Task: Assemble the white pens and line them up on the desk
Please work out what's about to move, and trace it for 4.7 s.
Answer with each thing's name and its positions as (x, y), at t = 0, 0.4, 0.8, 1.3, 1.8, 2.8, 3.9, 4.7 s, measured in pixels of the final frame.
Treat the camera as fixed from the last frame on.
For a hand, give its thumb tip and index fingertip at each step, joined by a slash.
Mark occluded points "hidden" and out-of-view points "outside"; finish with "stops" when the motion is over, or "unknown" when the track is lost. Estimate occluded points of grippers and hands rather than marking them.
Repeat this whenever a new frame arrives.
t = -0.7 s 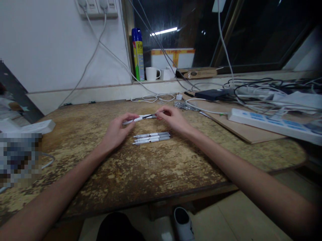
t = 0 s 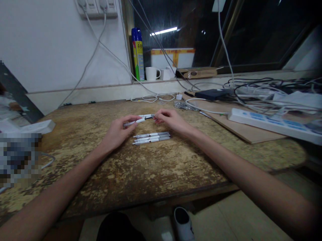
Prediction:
right hand: (155, 115)/(155, 121) (161, 112)/(159, 112) (160, 113)/(158, 111) (159, 114)/(158, 112) (156, 117)/(155, 115) (150, 118)/(150, 121) (151, 118)/(150, 120) (152, 119)/(150, 118)

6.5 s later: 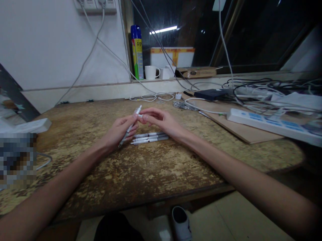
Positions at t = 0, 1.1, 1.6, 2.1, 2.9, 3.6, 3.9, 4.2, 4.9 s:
white pen with grey grip: (131, 125) (155, 110) (167, 109) (173, 108) stops
left hand: (141, 116)/(142, 124) (145, 124)/(146, 129) (144, 125)/(146, 127) (137, 122)/(139, 125) (136, 123)/(137, 126) stops
right hand: (143, 118)/(140, 117) (167, 95)/(164, 98) (184, 89)/(183, 100) (189, 88)/(187, 99) (190, 88)/(186, 93) (190, 84)/(184, 94) (189, 85)/(183, 92) (188, 86)/(183, 92) (190, 83)/(180, 92)

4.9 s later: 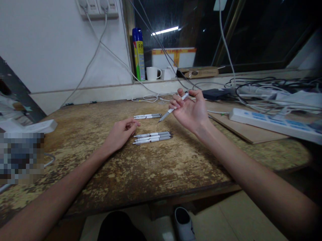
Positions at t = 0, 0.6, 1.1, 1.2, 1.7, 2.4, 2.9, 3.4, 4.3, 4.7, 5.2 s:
white pen with grey grip: (174, 107) (167, 106) (147, 124) (147, 122) (149, 130) (150, 132) stops
white pen with grey grip: (147, 118) (147, 118) (147, 118) (147, 118) (147, 118) (147, 118) (147, 118) (146, 118) (140, 117) (150, 123) (154, 121)
left hand: (138, 125)/(140, 128) (142, 123)/(141, 114) (145, 125)/(145, 124) (142, 123)/(141, 121) (142, 131)/(142, 132) (142, 131)/(142, 133) (133, 124)/(133, 119) unknown
right hand: (190, 83)/(181, 93) (166, 95)/(166, 95) (149, 122)/(149, 125) (153, 117)/(154, 125) (157, 130)/(158, 132) (157, 126)/(159, 131) (164, 115)/(163, 114) (163, 118)/(159, 116) (158, 119)/(155, 115) (163, 125)/(157, 126) (163, 122)/(160, 124)

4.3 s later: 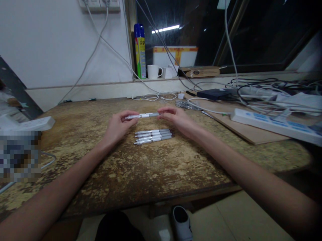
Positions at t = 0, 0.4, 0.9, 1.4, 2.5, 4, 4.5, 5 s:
white pen with grey grip: (143, 116) (153, 122) (157, 120) (156, 122) (151, 125) (150, 124) (149, 120) (148, 118)
white pen with grey grip: (153, 134) (153, 134) (159, 137) (158, 137) (154, 137) (157, 139) stops
grey pen grip section: (154, 114) hidden hidden hidden (161, 124) (159, 123) (158, 118) (159, 116)
left hand: (140, 119)/(140, 116) (151, 123)/(152, 121) (149, 121)/(148, 124) (147, 120)/(149, 127) (144, 123)/(143, 132) (144, 122)/(144, 132) (141, 119)/(143, 129) (151, 121)/(152, 120)
right hand: (159, 117)/(157, 113) (164, 124)/(158, 125) (165, 121)/(162, 123) (163, 124)/(156, 122) (156, 140)/(146, 124) (159, 123)/(162, 130) (157, 119)/(157, 122) (153, 120)/(154, 118)

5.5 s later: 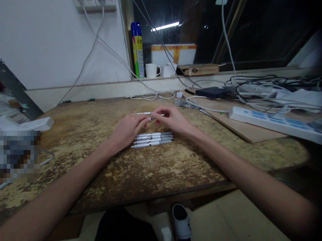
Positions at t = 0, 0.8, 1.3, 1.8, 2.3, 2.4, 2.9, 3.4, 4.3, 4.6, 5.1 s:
white pen with grey grip: (147, 120) (146, 121) (143, 119) (137, 121) (137, 121) (135, 120) (129, 119) stops
grey pen grip section: (157, 116) (157, 117) (157, 111) (162, 110) (158, 120) (159, 118) (162, 115) (162, 115) (164, 115) stops
left hand: (149, 120)/(148, 126) (146, 121)/(145, 132) (144, 121)/(150, 121) (142, 121)/(145, 119) (143, 121)/(146, 118) (141, 120)/(143, 117) (135, 120)/(137, 116) (134, 118)/(135, 117) (133, 121)/(137, 118) stops
right hand: (150, 117)/(151, 118) (149, 117)/(151, 122) (152, 115)/(152, 114) (161, 107)/(160, 109) (156, 113)/(156, 118) (158, 111)/(157, 116) (160, 110)/(161, 113) (160, 111)/(160, 112) (162, 108)/(161, 113) stops

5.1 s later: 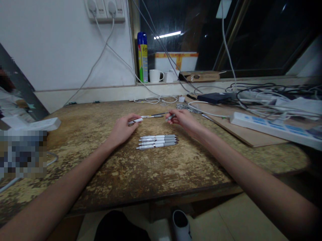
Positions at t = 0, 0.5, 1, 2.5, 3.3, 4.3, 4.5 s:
white pen with grey grip: (136, 121) (137, 121) (139, 121) (142, 122) (141, 120) (146, 123) (146, 122)
grey pen grip section: (170, 118) (170, 119) (164, 118) (162, 121) (165, 114) (161, 117) (161, 117)
left hand: (141, 122)/(142, 121) (143, 122)/(144, 120) (143, 123)/(147, 120) (149, 122)/(150, 121) (147, 121)/(149, 120) (150, 122)/(152, 124) (150, 122)/(153, 124)
right hand: (168, 110)/(167, 117) (169, 112)/(167, 118) (161, 114)/(162, 118) (162, 111)/(159, 119) (167, 112)/(164, 112) (158, 118)/(156, 118) (157, 119)/(156, 118)

